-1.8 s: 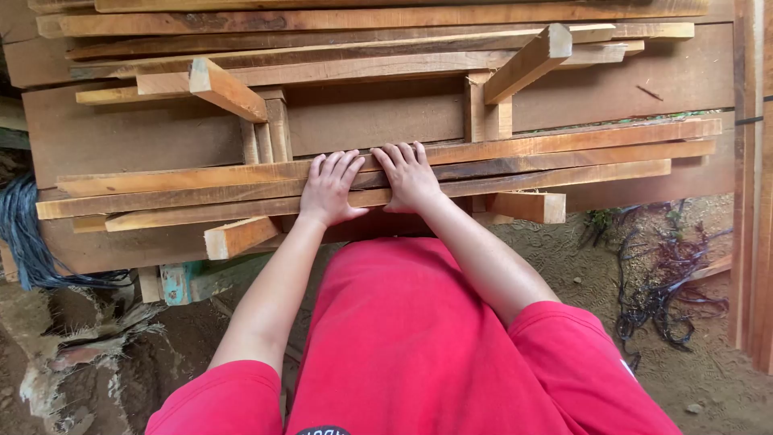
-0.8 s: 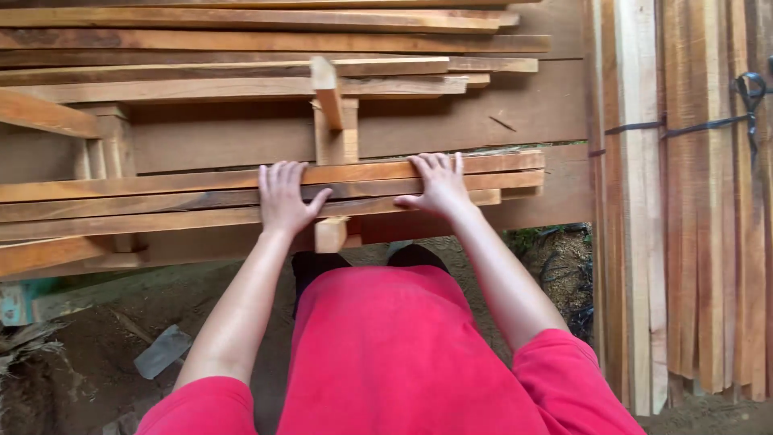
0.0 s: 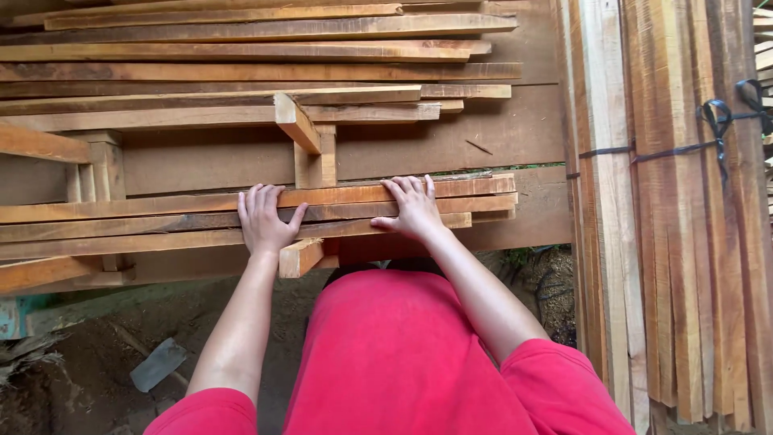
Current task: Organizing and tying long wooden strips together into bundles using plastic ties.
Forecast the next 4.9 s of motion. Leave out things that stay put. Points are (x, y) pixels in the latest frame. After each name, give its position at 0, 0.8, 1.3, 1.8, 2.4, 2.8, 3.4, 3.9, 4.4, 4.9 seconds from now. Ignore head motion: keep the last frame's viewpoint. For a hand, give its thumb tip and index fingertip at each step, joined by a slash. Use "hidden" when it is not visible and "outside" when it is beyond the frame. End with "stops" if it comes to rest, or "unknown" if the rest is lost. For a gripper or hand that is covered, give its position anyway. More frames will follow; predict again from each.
bunch of long wooden strips: (242, 217) (285, 223) (339, 210) (335, 199) (331, 199) (327, 202) (324, 206) (331, 204) stops
left hand: (305, 206)/(280, 189) (341, 176)/(321, 165) (416, 180)/(404, 178) (412, 178)/(402, 179) (411, 179)/(400, 178) (408, 182)/(398, 181) (409, 184)/(400, 182) (409, 185)/(399, 183) (439, 200)/(409, 182) (436, 198)/(407, 180)
right hand: (373, 224)/(386, 180) (441, 211)/(450, 186) (497, 184)/(502, 179) (495, 165)/(492, 176) (507, 175)/(500, 179) (506, 179)/(499, 181) (522, 173)/(505, 180) (504, 174)/(496, 177) (505, 172)/(502, 175) (514, 172)/(505, 172)

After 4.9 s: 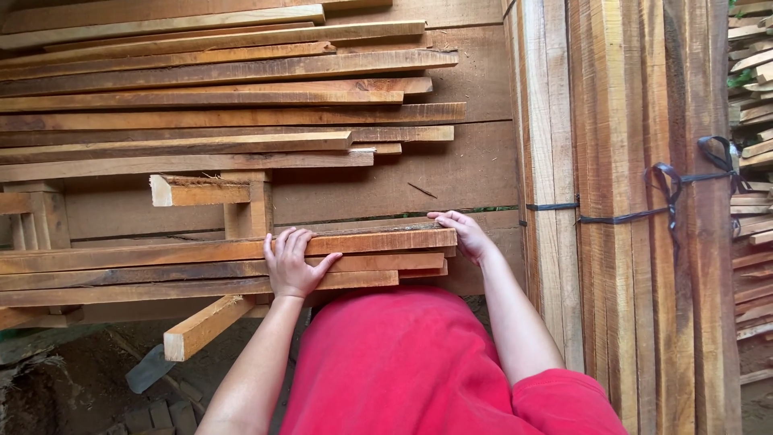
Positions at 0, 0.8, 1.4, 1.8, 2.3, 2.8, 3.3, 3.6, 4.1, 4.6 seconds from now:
left hand: (340, 254)/(311, 234) (339, 255)/(311, 235) (339, 254)/(311, 233) (340, 255)/(311, 235) (336, 254)/(308, 235) (336, 255)/(306, 234) (325, 247)/(308, 237) (321, 245)/(308, 238) (314, 242)/(309, 239) (313, 240)/(307, 238)
right hand: (440, 218)/(432, 218) (454, 220)/(448, 220) (457, 200)/(433, 210) (469, 204)/(448, 201) (441, 242)/(448, 225) (445, 243)/(440, 238) (450, 255)/(453, 256) (435, 248)/(438, 258) (444, 247)/(437, 244) (437, 255)/(431, 248)

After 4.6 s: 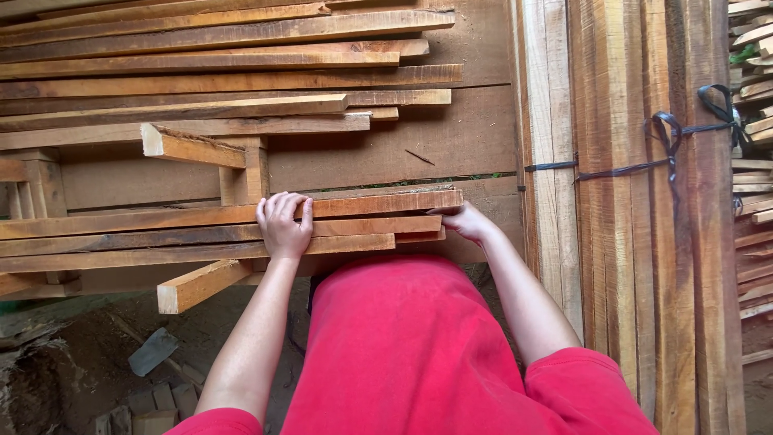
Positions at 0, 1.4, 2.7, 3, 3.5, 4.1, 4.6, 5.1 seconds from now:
left hand: (310, 200)/(304, 199) (326, 208)/(309, 195) (322, 208)/(308, 199) (323, 208)/(307, 198) (324, 207)/(309, 197) (333, 216)/(309, 192) stops
right hand: (435, 218)/(429, 212) (456, 209)/(451, 206) (458, 214)/(451, 211) (458, 214)/(450, 206) (469, 209)/(456, 205) (451, 172)/(438, 168) (477, 211)/(456, 202) (434, 228)/(425, 227)

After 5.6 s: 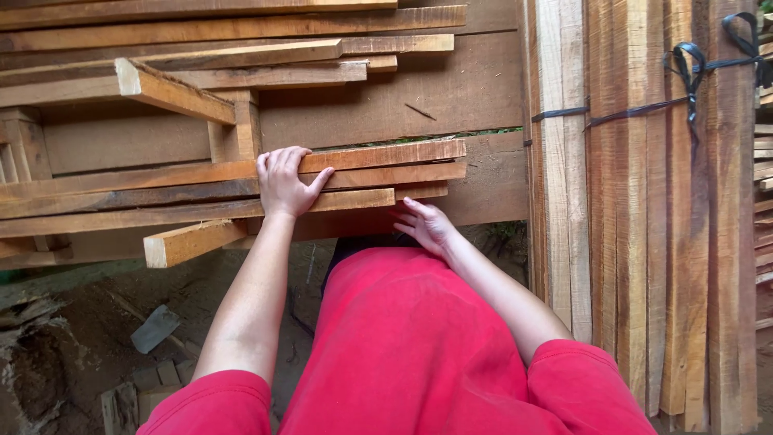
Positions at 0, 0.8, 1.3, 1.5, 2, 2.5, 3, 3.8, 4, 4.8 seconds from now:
left hand: (332, 169)/(307, 154) (331, 167)/(308, 147) (329, 163)/(306, 150) (327, 166)/(305, 152) (327, 168)/(305, 152) (337, 182)/(307, 151) stops
right hand: (409, 200)/(400, 199) (399, 185)/(384, 184) (436, 184)/(420, 180) (462, 181)/(441, 178) (477, 178)/(455, 174) (537, 167)/(520, 159) (531, 155)/(508, 150) (504, 159)/(489, 149) (500, 160)/(488, 148) (480, 164)/(465, 157)

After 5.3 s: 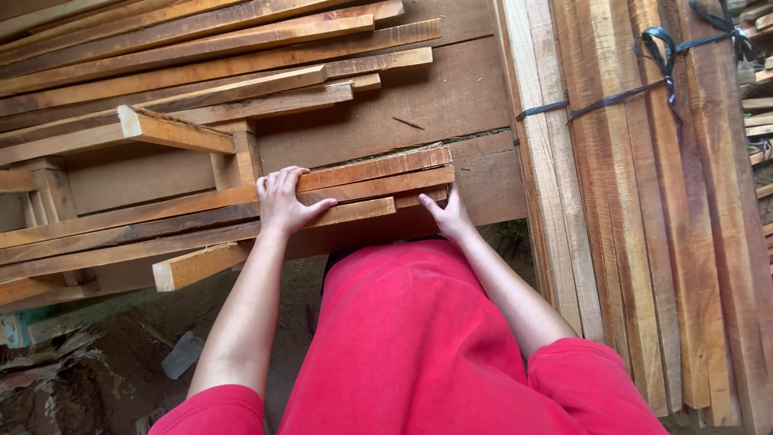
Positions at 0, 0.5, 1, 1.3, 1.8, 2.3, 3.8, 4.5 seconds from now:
left hand: (336, 204)/(304, 171) (336, 204)/(304, 171) (336, 205)/(304, 172) (336, 203)/(303, 171) (333, 205)/(301, 172) (335, 206)/(304, 173) (330, 199)/(303, 172) (302, 180)/(284, 181)
right hand: (421, 196)/(443, 172) (426, 197)/(445, 176) (441, 197)/(448, 180) (441, 195)/(454, 171) (397, 221)/(402, 191) (410, 214)/(412, 191) (436, 199)/(441, 172) (445, 137)/(430, 143)

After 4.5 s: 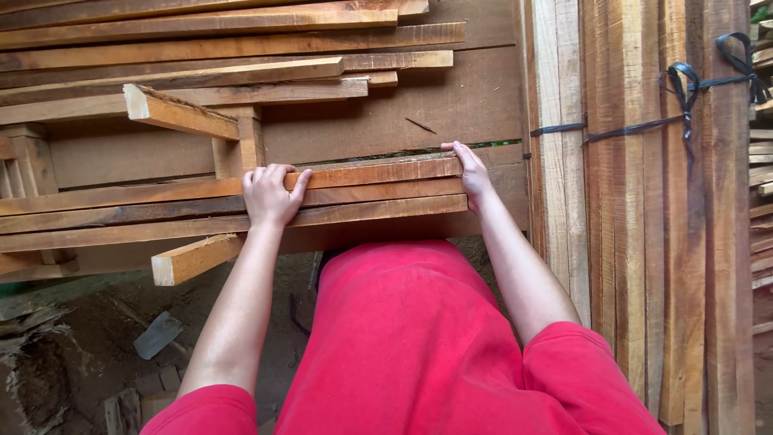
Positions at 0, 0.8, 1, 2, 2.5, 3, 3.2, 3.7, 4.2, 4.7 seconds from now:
bunch of long wooden strips: (230, 204) (226, 207) (231, 206) (221, 207) (206, 212) (176, 205) (168, 207) (153, 210) (161, 206) (149, 209)
left hand: (310, 173)/(291, 172) (306, 175)/(291, 176) (306, 174)/(291, 177) (311, 172)/(295, 175) (309, 174)/(296, 177) (316, 167)/(298, 164) (309, 163)/(295, 161) (223, 196)/(208, 169) (229, 191)/(215, 174) (234, 190)/(220, 172)
right hand: (459, 142)/(443, 147) (471, 141)/(446, 149) (464, 141)/(443, 149) (355, 213)/(368, 160) (358, 200)/(369, 163) (314, 172)/(316, 161) (306, 175)/(314, 165) (299, 173)/(305, 166) (298, 175)/(308, 160) (247, 164)/(260, 156)

